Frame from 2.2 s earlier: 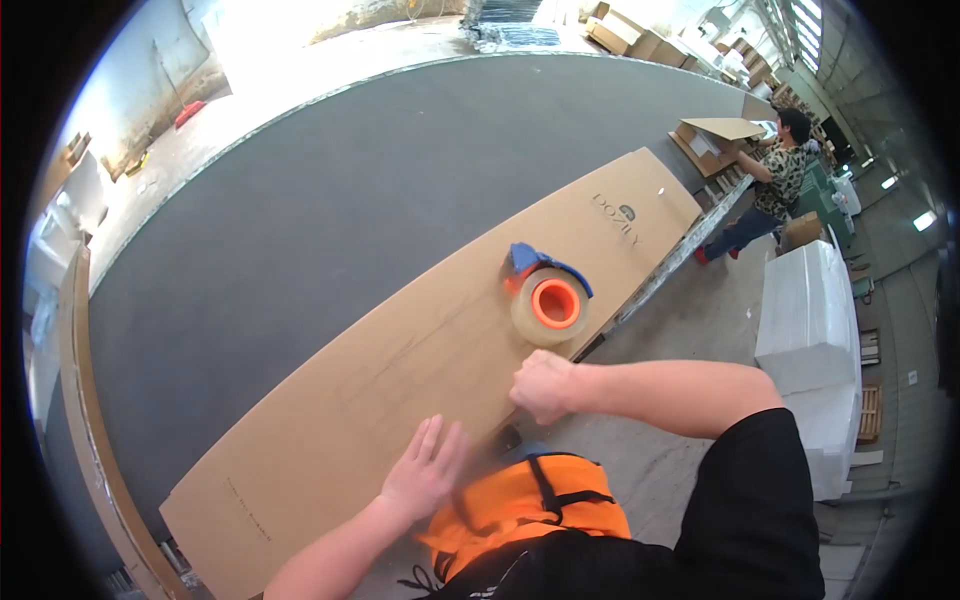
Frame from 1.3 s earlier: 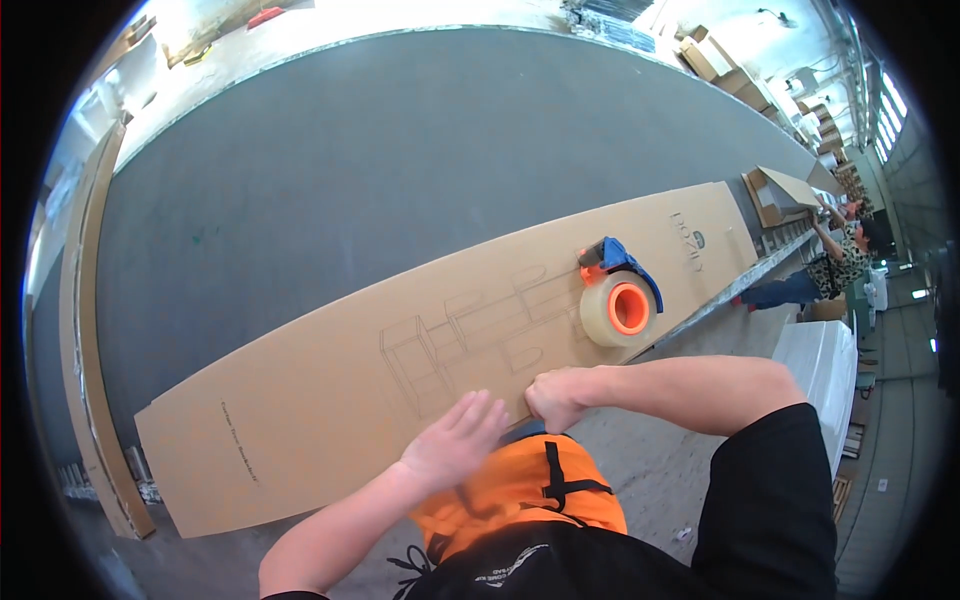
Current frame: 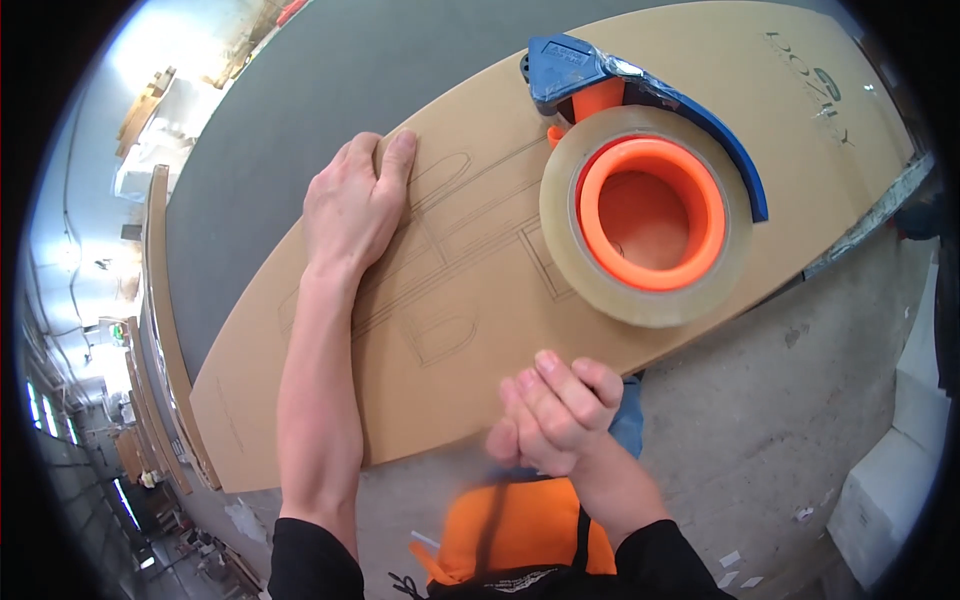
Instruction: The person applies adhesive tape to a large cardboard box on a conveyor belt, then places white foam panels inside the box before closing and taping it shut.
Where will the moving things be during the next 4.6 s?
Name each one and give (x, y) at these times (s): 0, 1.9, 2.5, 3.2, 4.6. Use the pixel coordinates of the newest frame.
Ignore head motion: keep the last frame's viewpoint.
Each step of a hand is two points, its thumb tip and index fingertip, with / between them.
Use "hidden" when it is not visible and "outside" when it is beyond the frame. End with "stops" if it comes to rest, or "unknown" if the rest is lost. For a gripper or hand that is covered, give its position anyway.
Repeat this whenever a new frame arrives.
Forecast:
blue and orange tape dispenser: (645, 195) (482, 424) (480, 575) (526, 507) (411, 561)
long DOZILY cardboard box: (480, 255) (336, 347) (357, 345) (356, 359) (327, 354)
left hand: (403, 132)/(381, 158) (480, 413)/(502, 369) (464, 414)/(484, 379) (453, 417)/(476, 385) (385, 541)/(352, 542)
right hand: (506, 420)/(514, 396) (494, 379)/(484, 290) (546, 514)/(527, 447) (559, 453)/(570, 424) (520, 406)/(528, 302)

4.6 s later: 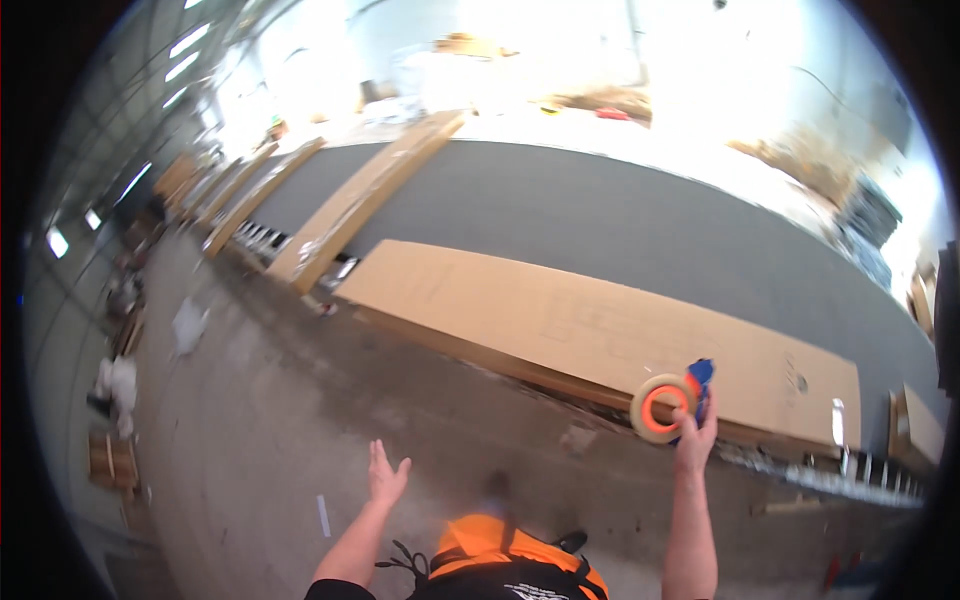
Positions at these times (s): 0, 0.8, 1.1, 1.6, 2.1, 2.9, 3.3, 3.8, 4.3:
blue and orange tape dispenser: (670, 403) (536, 296) stops
long DOZILY cardboard box: (615, 337) (535, 318) (487, 317) (461, 307) (481, 313) (520, 331) (552, 323) (538, 311) (525, 302)
left hand: (412, 462)/(379, 439) (395, 333)/(373, 324) (395, 330)/(370, 327) (391, 327)/(385, 328) (405, 320)/(393, 322) (398, 330)/(394, 327) (366, 314)/(346, 298) (371, 325)/(391, 295) (439, 249)/(450, 234)
right hand: (679, 414)/(704, 384) (549, 336)/(559, 298) (436, 316)/(436, 291) (414, 327)/(412, 317) (511, 264)/(537, 281) (453, 364)/(461, 351) (430, 352)/(434, 339) (379, 318)/(388, 312) (378, 307)/(383, 309)

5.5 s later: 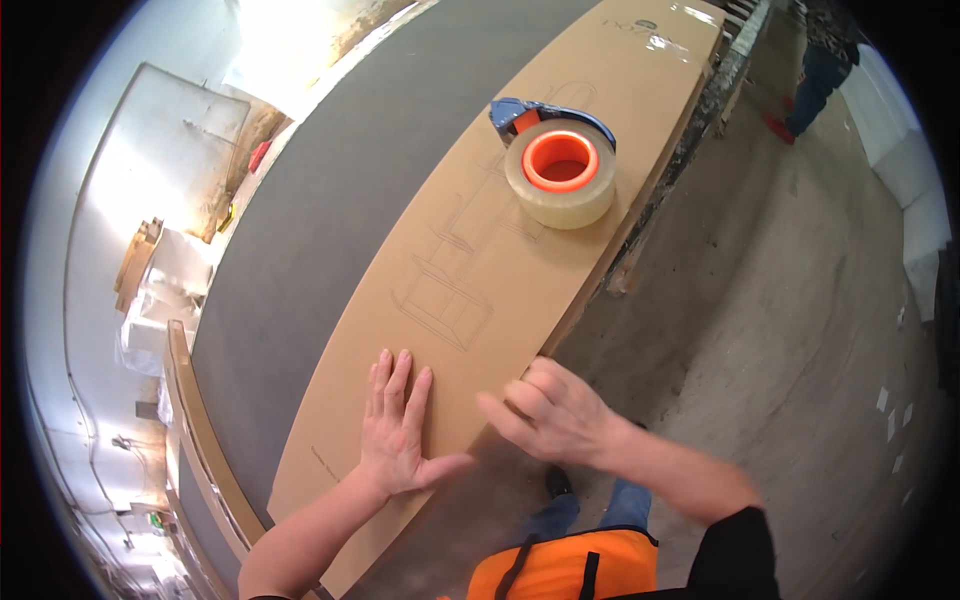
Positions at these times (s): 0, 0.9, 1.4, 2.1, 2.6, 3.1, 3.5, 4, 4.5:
blue and orange tape dispenser: (557, 163) (557, 163) (522, 189) (541, 437) (529, 410) (668, 501) (350, 545) (423, 555) (455, 531)
long DOZILY cardboard box: (480, 270) (502, 299) (506, 291) (503, 286) (516, 265) (491, 300) (475, 299) (487, 302) (468, 315)
left hand: (471, 457)/(425, 369) (483, 451)/(462, 396) (486, 445)/(482, 394) (494, 453)/(487, 400) (479, 446)/(479, 405) (425, 522)/(375, 477) (421, 522)/(375, 481) (413, 529)/(373, 491) (408, 534)/(361, 499)
right hand: (504, 422)/(490, 403) (511, 264)/(522, 232) (564, 170)/(533, 147) (583, 434)/(557, 382) (571, 443)/(562, 402) (669, 491)/(677, 448) (397, 515)/(366, 475) (451, 548)/(458, 522) (481, 540)/(485, 511)

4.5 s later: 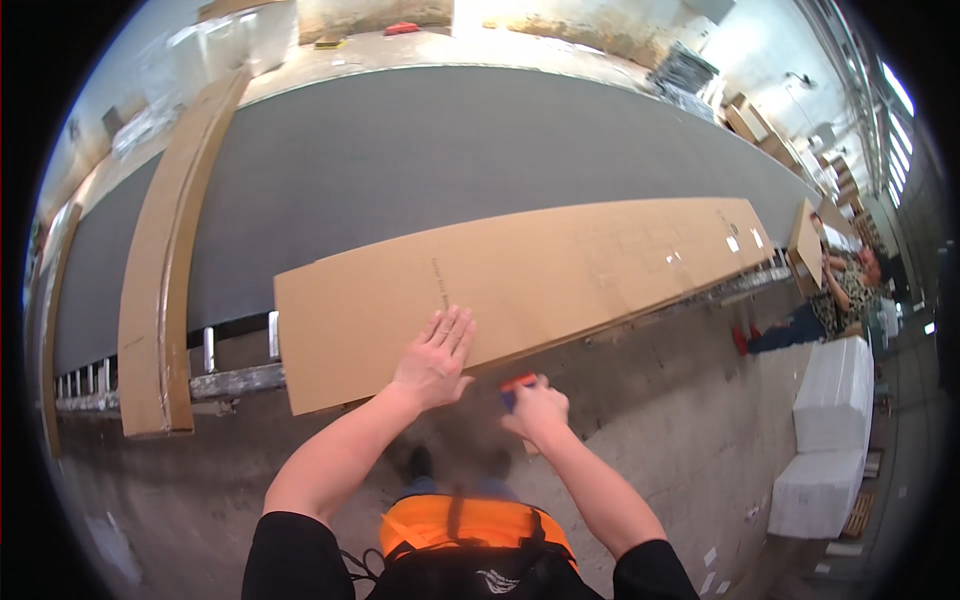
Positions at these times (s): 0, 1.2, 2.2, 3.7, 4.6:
blue and orange tape dispenser: (521, 396) (434, 427) (610, 458) (518, 358) (506, 362)
long DOZILY cardboard box: (540, 277) (559, 270) (508, 275) stops
left hand: (460, 383)/(462, 325) (376, 396)/(379, 346) (532, 438)/(545, 435) (286, 404)/(285, 417) (267, 410)/(274, 402)
right hand: (512, 422)/(524, 401) (391, 443)/(396, 424) (623, 466)/(610, 451) (558, 370)/(519, 358) (556, 374)/(510, 361)

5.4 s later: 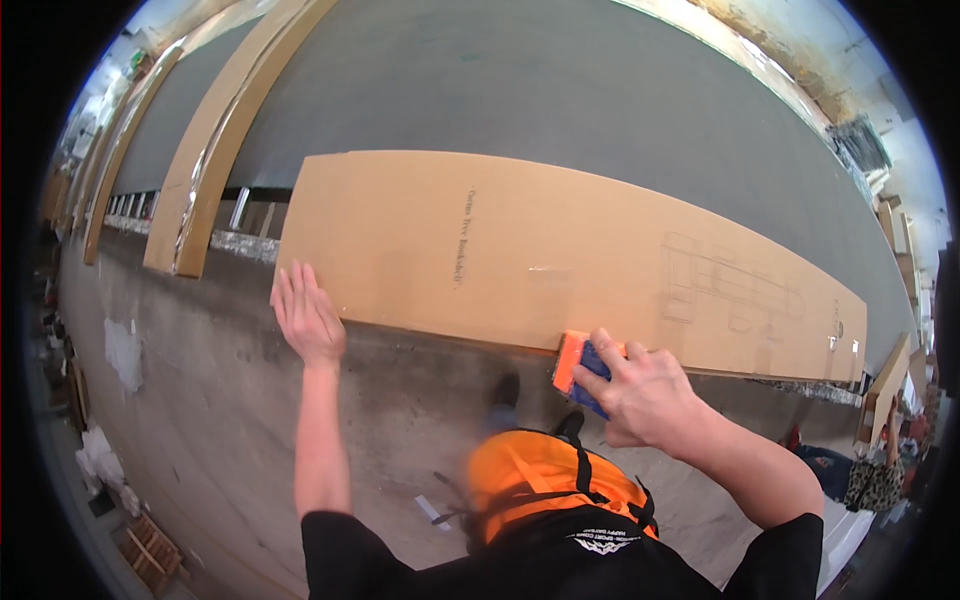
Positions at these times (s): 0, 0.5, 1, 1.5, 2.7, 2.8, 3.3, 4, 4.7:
blue and orange tape dispenser: (585, 371) (605, 368) (735, 376) (733, 373) (800, 386) (798, 388) (808, 382) (837, 386) (827, 391)
left hand: (331, 296)/(321, 264) (481, 315)/(478, 277) (570, 342)/(587, 298) (659, 361)/(680, 312) (749, 368)/(768, 333) (748, 368)/(768, 332) (739, 367)/(762, 330) (803, 371)/(816, 342) (809, 372)/(821, 339)
right hand: (624, 412)/(589, 374) (587, 398)/(578, 363) (730, 407)/(717, 376) (715, 401)/(716, 368) (785, 400)/(789, 385) (781, 401)/(785, 386) (797, 398)/(803, 377) (829, 403)/(831, 390) (828, 393)/(831, 381)

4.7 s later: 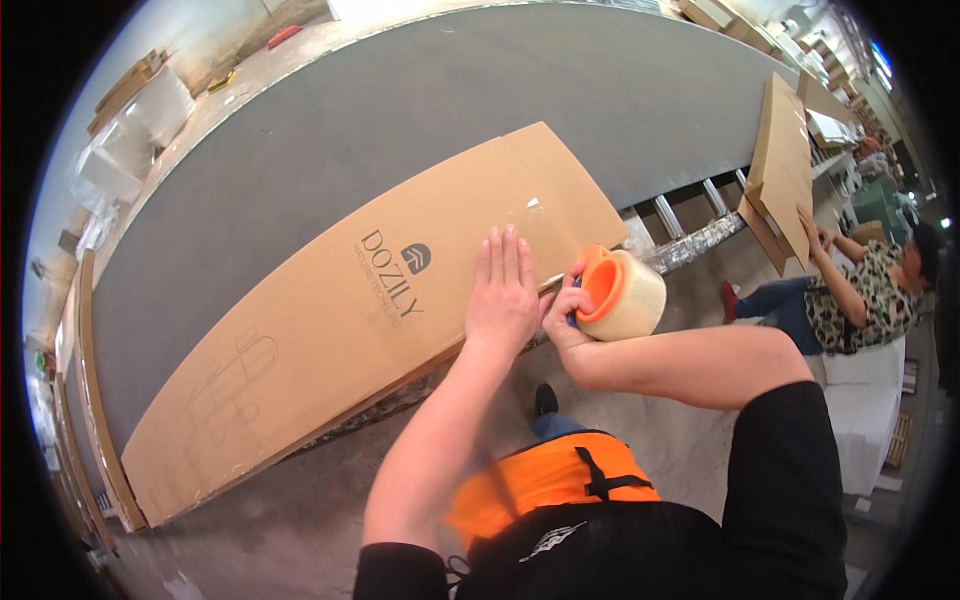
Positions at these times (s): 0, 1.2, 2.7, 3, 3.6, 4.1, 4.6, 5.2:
blue and orange tape dispenser: (615, 294) (435, 289) (408, 313) (526, 415) (505, 419) (516, 420) (393, 380) (327, 321)
long DOZILY cardboard box: (300, 337) (300, 337) (300, 337) (238, 361) (226, 357) (225, 366) (242, 374) (215, 387)
left hand: (550, 299)/(521, 246) (284, 465)/(225, 420) (300, 455)/(244, 456) (277, 444)/(254, 417) (282, 442)/(248, 407) (268, 450)/(244, 411) (272, 437)/(249, 408) (197, 469)/(196, 490)
right hand: (619, 296)/(612, 273) (453, 295)/(452, 237) (429, 322)/(420, 276) (556, 424)/(537, 379) (534, 424)/(518, 390) (543, 426)/(526, 382) (416, 387)/(404, 356) (330, 319)/(334, 295)

